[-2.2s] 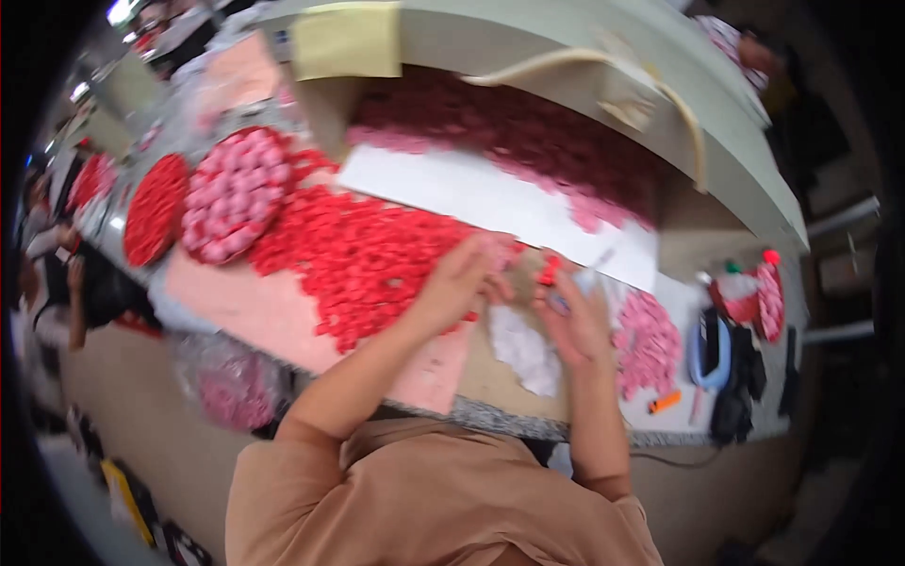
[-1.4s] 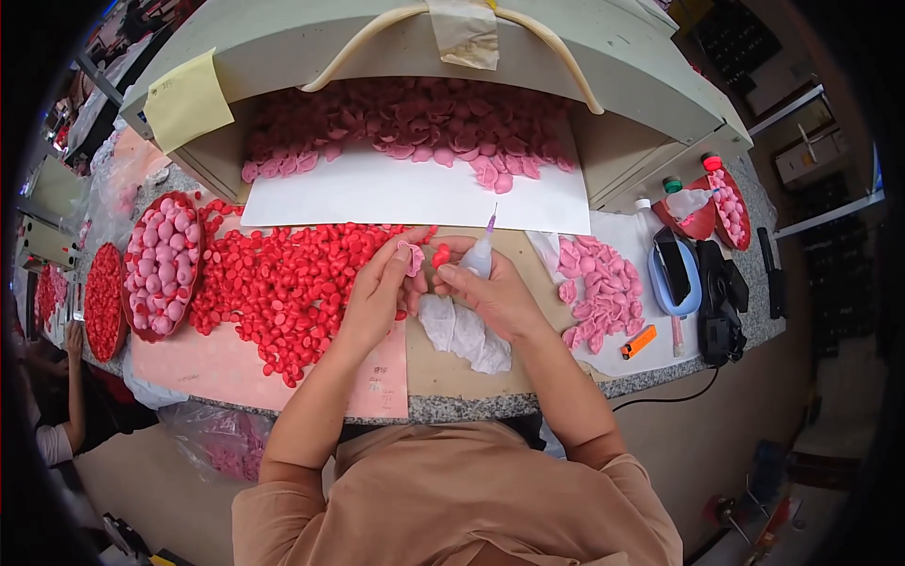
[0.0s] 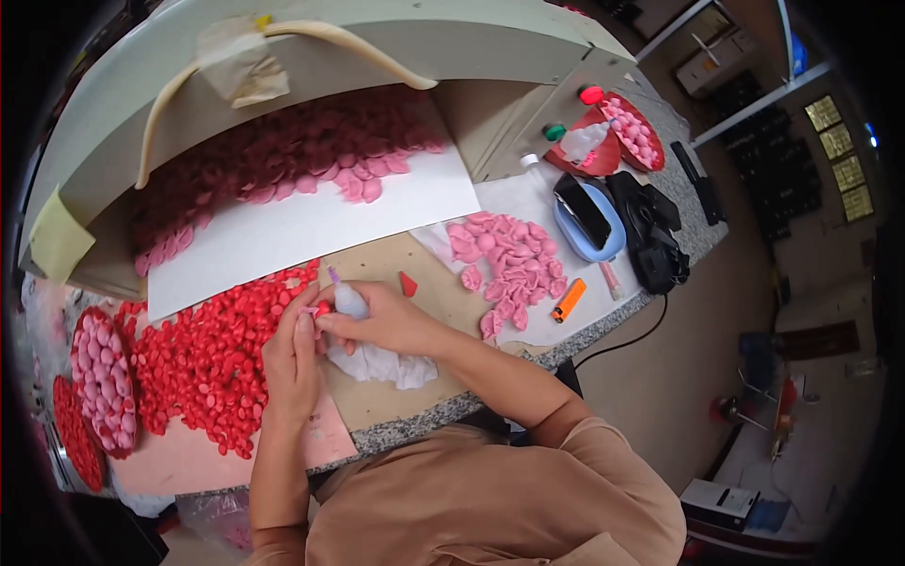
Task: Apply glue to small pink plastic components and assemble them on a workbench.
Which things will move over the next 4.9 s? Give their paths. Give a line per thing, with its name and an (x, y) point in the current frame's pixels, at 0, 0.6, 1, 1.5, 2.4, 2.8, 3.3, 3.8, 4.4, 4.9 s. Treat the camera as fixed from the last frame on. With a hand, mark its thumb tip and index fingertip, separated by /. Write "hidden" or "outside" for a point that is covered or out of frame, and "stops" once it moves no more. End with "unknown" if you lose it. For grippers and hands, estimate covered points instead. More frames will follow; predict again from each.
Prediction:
translucent glue bottle with purple nozzle: (349, 300) (361, 293) (350, 306) (377, 284) (372, 271) (383, 269) (388, 274) (393, 260) (384, 275) (381, 291)
pink plastic half shell: (310, 314) (322, 303) (314, 317) (340, 294) hidden hidden hidden hidden hidden (309, 263)
small red plastic piece: (322, 308) (336, 297) (328, 311) (355, 288) hidden hidden hidden hidden hidden (317, 278)
left hand: (303, 318)/(314, 291) (315, 309)/(320, 277) (309, 320)/(321, 296) (324, 302)/(335, 279) (324, 290)/(343, 274) (337, 295)/(356, 275) (334, 296)/(356, 275) (331, 290)/(339, 258) (347, 311)/(326, 267) (287, 277)/(312, 246)
right hand: (324, 317)/(317, 309) (333, 310)/(327, 302) (324, 327)/(321, 313) (348, 300)/(345, 299) (346, 280)/(341, 282) (357, 280)/(355, 282) (359, 289)/(355, 290) (371, 262)/(361, 267) (376, 255)/(350, 258) (370, 262)/(345, 278)

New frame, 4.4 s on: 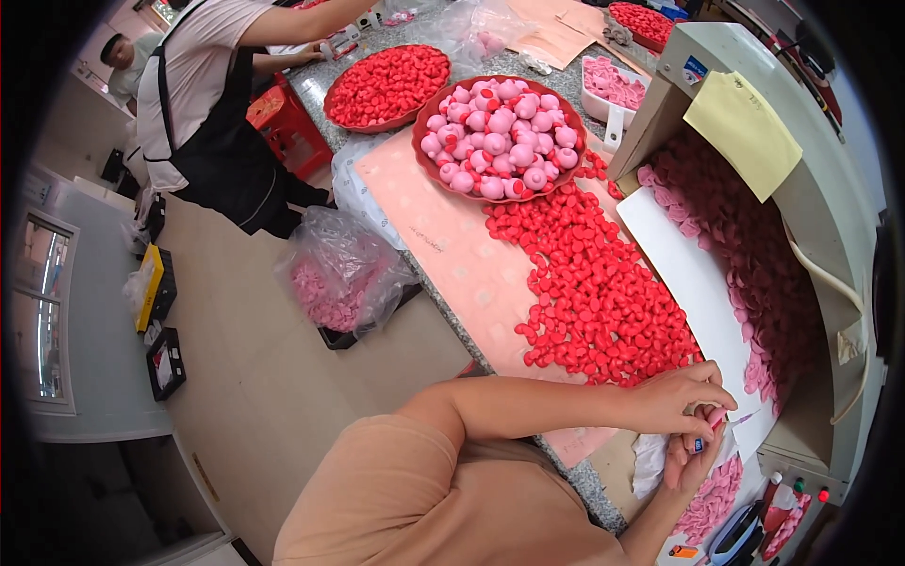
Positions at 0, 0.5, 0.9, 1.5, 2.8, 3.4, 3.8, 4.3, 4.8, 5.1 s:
translucent glue bottle with purple nozzle: (710, 433) (707, 441) (721, 441) (747, 462) (727, 444) stops
pink plastic half shell: hidden (725, 385) (716, 382) (697, 406) hidden (689, 409) stops
small red plastic piece: hidden (715, 395) (703, 387) (691, 396) hidden (686, 399) stops
left hand: (707, 434)/(730, 404) (718, 376)/(729, 377) (712, 356)/(722, 371) (698, 388)/(705, 394) unknown
right hand: (724, 423)/(714, 399) (728, 428)/(705, 406) (710, 434)/(722, 418) (753, 463)/(749, 455) (718, 440)/(729, 440) stops

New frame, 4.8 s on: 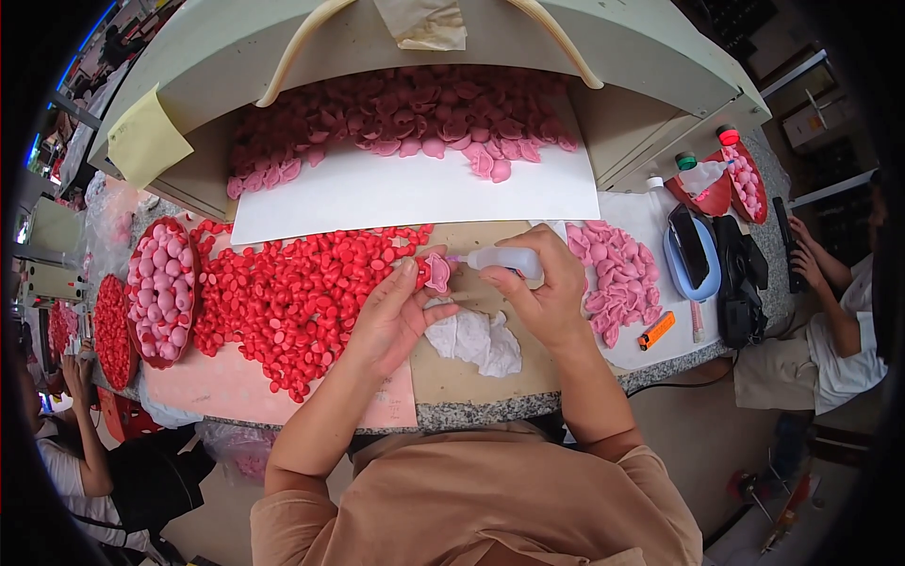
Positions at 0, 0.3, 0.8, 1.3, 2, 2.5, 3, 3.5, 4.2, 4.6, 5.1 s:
pink plastic half shell: (437, 273) (435, 270) (432, 268) (433, 261) (428, 250) hidden hidden hidden (426, 247) stops
left hand: (408, 262)/(441, 250) (407, 261)/(437, 247) (402, 260)/(432, 244) (406, 265)/(426, 239) (408, 268)/(417, 235) unknown

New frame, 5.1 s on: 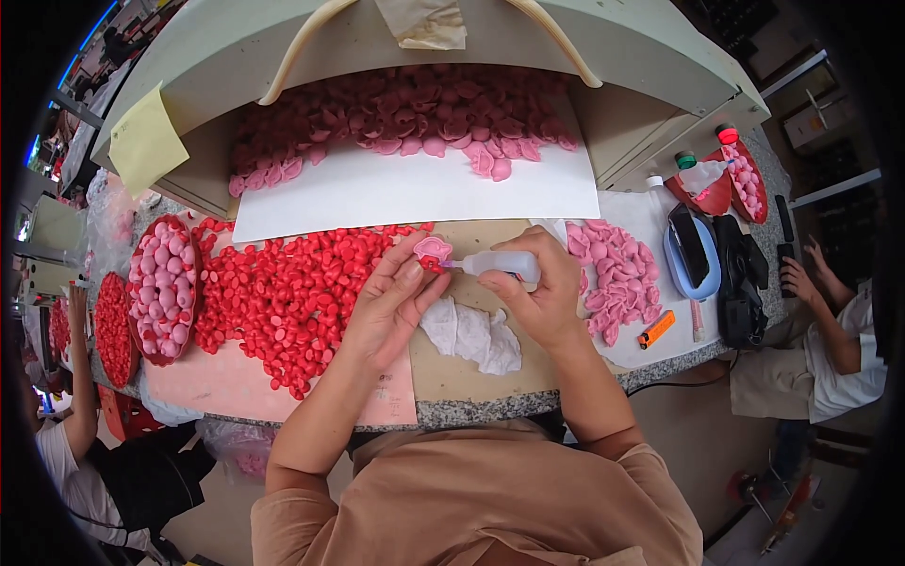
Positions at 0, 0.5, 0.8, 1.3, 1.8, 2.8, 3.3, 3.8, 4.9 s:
translucent glue bottle with purple nozzle: (502, 265) (581, 228) (635, 284) (549, 305) (545, 312) (522, 296) (516, 298) (507, 292) (500, 292)
pink plastic half shell: (433, 248) (433, 255) (430, 262) (439, 264) (452, 271) (459, 276) (462, 286) (458, 285) (442, 290)
small red plastic piece: (430, 263) (426, 268) (422, 273) (426, 272) (440, 282) (448, 285) (451, 288) (439, 287) hidden
pink plastic half shell: hidden hidden (579, 281) (524, 304) (530, 295) (471, 283) (467, 282) (459, 280) (442, 284)
left hand: (413, 269)/(420, 234) (409, 266)/(424, 239) (405, 268)/(420, 241) (410, 266)/(433, 242) (423, 275)/(442, 252) (433, 278)/(454, 258) (439, 279)/(460, 263) (453, 296)/(455, 265) (428, 309)/(423, 275)
right hand: (478, 280)/(502, 255) (581, 235)/(584, 225) (605, 281)/(618, 271) (529, 316)/(526, 294) (532, 316)/(534, 287) (484, 302)/(475, 270) (479, 301)/(470, 270) (470, 299)/(468, 261) (459, 303)/(450, 264)

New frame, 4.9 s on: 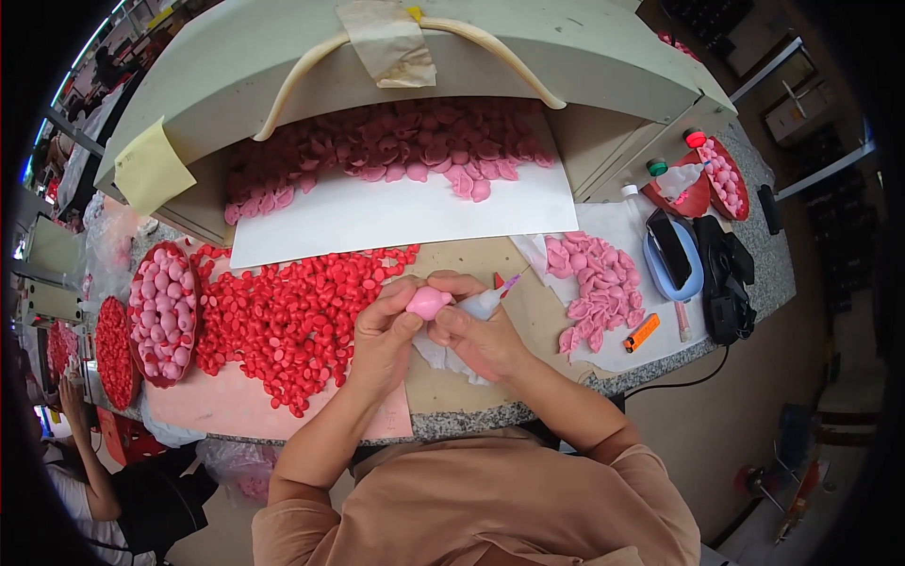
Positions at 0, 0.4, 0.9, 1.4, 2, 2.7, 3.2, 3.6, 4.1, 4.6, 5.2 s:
translucent glue bottle with purple nozzle: (481, 304) (480, 305) (485, 306) (483, 309) (485, 304) (483, 311) (482, 308) (488, 315) (503, 307) (489, 292) (490, 303)
pink plastic half shell: (427, 306) (429, 308) (432, 311) (429, 313) (433, 309) (437, 303) (434, 300) (444, 309) (459, 306) (432, 294) (431, 307)
pink plastic half shell: (427, 300) (429, 304) (432, 306) (430, 309) (433, 304) (437, 300) (434, 296) (443, 303) (456, 301) (432, 291) (430, 303)
right hand: (443, 316)/(433, 281) (450, 317)/(444, 283) (453, 321)/(448, 295) (442, 320)/(440, 302) (451, 316)/(449, 294) (439, 323)/(437, 285) (437, 322)/(436, 287) (443, 322)/(442, 294) (464, 322)/(463, 292) (446, 305)/(444, 277) (446, 313)/(442, 294)

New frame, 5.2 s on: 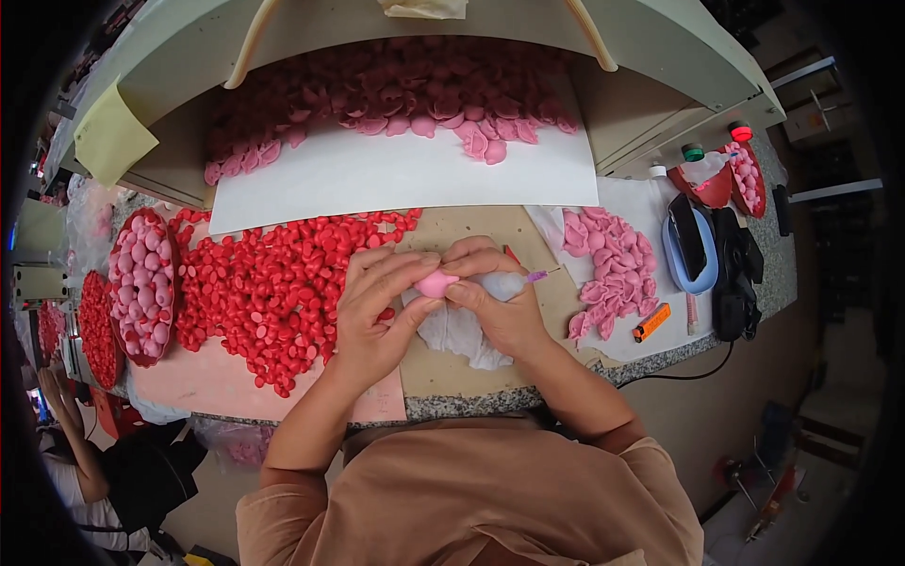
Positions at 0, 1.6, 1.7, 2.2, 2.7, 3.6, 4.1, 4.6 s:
translucent glue bottle with purple nozzle: (502, 286) (486, 297) (485, 296) (503, 272) (494, 259) (492, 283) stops
pink plastic half shell: (434, 286) (429, 276) (429, 274) (429, 259) (429, 260) (430, 263) stops
pink plastic half shell: (434, 282) (428, 278) (427, 277) (426, 258) (425, 260) (429, 258) (434, 264) (435, 264)
left hand: (437, 301)/(431, 263) (426, 287)/(433, 256) (426, 287)/(430, 255) (411, 269)/(422, 234) (417, 274)/(421, 238) (427, 287)/(425, 238) (423, 287)/(423, 249) (425, 285)/(426, 250)
right hand: (451, 293)/(448, 272) (441, 297)/(445, 259) (441, 297)/(445, 260) (460, 275)/(449, 245) (456, 268)/(440, 250) (449, 287)/(442, 250) stops

